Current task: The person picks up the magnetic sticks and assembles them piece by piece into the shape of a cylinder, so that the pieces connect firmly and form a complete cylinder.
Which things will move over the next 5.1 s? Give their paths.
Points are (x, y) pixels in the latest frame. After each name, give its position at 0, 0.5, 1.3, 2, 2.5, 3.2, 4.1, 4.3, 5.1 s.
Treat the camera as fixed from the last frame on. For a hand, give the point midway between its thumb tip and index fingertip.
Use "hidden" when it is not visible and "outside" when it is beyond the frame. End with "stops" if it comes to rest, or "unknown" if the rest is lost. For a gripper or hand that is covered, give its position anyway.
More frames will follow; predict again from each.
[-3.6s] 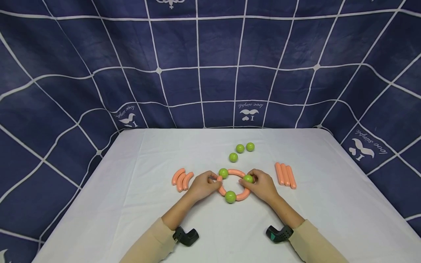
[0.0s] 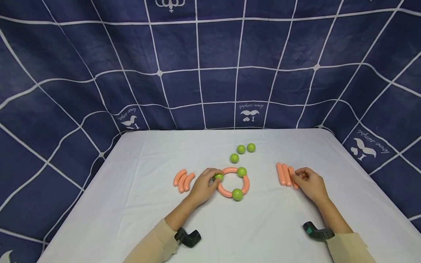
straight pink magnetic stick: (293, 177) (297, 176) (268, 177) (247, 179) (240, 180) stops
left hand: (219, 178) (219, 178) (220, 178) (219, 178) (219, 178) (220, 178) (232, 191) (237, 197) (233, 197)
right hand: (296, 176) (297, 180) (267, 178) (244, 181) (238, 182) (236, 187) (242, 168) (239, 169) (241, 172)

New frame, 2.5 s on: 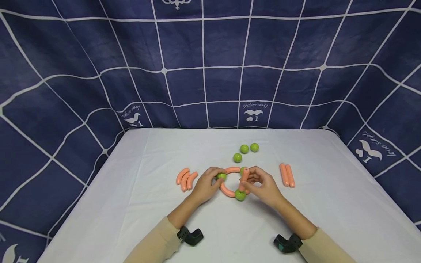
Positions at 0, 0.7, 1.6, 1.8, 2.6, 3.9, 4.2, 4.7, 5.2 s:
straight pink magnetic stick: (244, 180) (242, 182) (242, 183) (242, 182) (241, 181) (224, 173) stops
left hand: (222, 177) (223, 177) (235, 191) (240, 196) (236, 197) (224, 181) stops
right hand: (241, 182) (240, 187) (245, 168) (243, 169) (244, 172) (250, 185) (249, 186) (255, 179) (283, 168)

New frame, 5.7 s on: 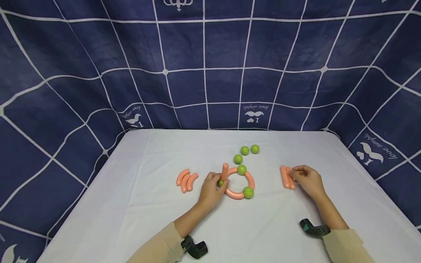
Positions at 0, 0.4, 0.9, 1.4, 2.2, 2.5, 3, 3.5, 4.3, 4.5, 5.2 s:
straight pink magnetic stick: (224, 173) (224, 173) (224, 173) (224, 173) (224, 173) (224, 173) (224, 173) (224, 173) (223, 170) (223, 167) (232, 161)
straight pink magnetic stick: (291, 178) (292, 176) (294, 172) (286, 170) (267, 177) (260, 178) (254, 181) (253, 181) (249, 184) (245, 185) (237, 185)
right hand: (292, 171) (291, 175) (295, 172) (284, 168) (266, 174) (260, 177) (252, 180) (250, 184) (246, 197) (242, 199) (251, 188)

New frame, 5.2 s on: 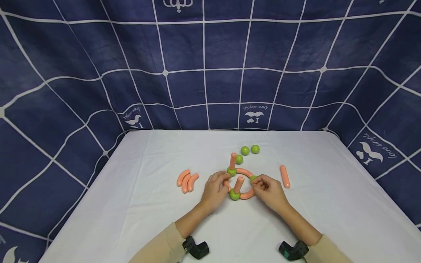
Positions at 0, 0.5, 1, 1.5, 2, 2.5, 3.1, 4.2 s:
straight pink magnetic stick: (238, 185) (238, 185) (233, 180) (229, 178) stops
straight pink magnetic stick: (285, 176) (285, 176) (285, 176) (285, 176) (285, 176) (284, 176) (284, 174) (267, 175)
left hand: (227, 183) (239, 196) (234, 187) (230, 184) stops
right hand: (252, 188) (253, 181) (252, 184) (251, 187) (253, 184) (282, 169) (284, 176) (267, 175)

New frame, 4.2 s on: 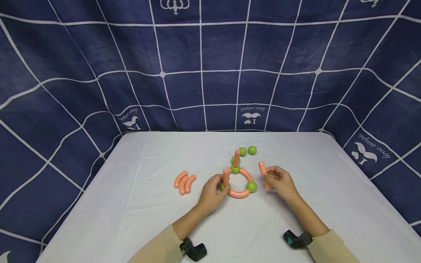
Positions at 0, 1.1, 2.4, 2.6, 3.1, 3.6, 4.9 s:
straight pink magnetic stick: (226, 178) (226, 178) (217, 168) (216, 167) stops
straight pink magnetic stick: (264, 176) (255, 178) (241, 183) (237, 186) stops
left hand: (227, 186) (227, 185) (215, 178) (215, 179) (216, 181) (228, 190) (235, 196)
right hand: (264, 176) (253, 179) (240, 196) (238, 198) (236, 199) (250, 183) (233, 159)

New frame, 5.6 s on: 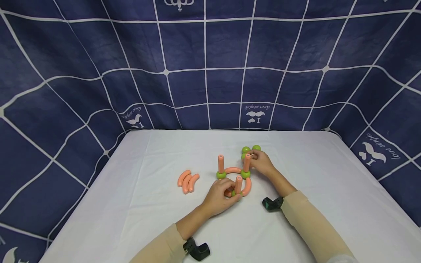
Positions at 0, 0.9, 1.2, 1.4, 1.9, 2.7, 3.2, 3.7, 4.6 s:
straight pink magnetic stick: (247, 164) (247, 164) (247, 164) (247, 164) (247, 164) (247, 164) (247, 162) (247, 163) (257, 168)
straight pink magnetic stick: (221, 164) (221, 164) (221, 164) (221, 164) (221, 164) (221, 164) (221, 164) (221, 163) (237, 152)
straight pink magnetic stick: (238, 186) (238, 186) (238, 186) (238, 186) (239, 187) (238, 186) (239, 186) (239, 186) (229, 174)
green magnetic ball: (245, 157) (256, 154) (251, 160) (246, 166) (241, 173) (240, 174) (240, 174) (241, 174) (230, 161)
left hand: (239, 196) (239, 196) (239, 196) (239, 196) (239, 195) (239, 196) (238, 196) (239, 196) (227, 183)
right hand: (245, 158) (254, 155) (249, 163) (244, 168) (238, 177) (254, 165) (243, 171) (242, 173) (251, 179)

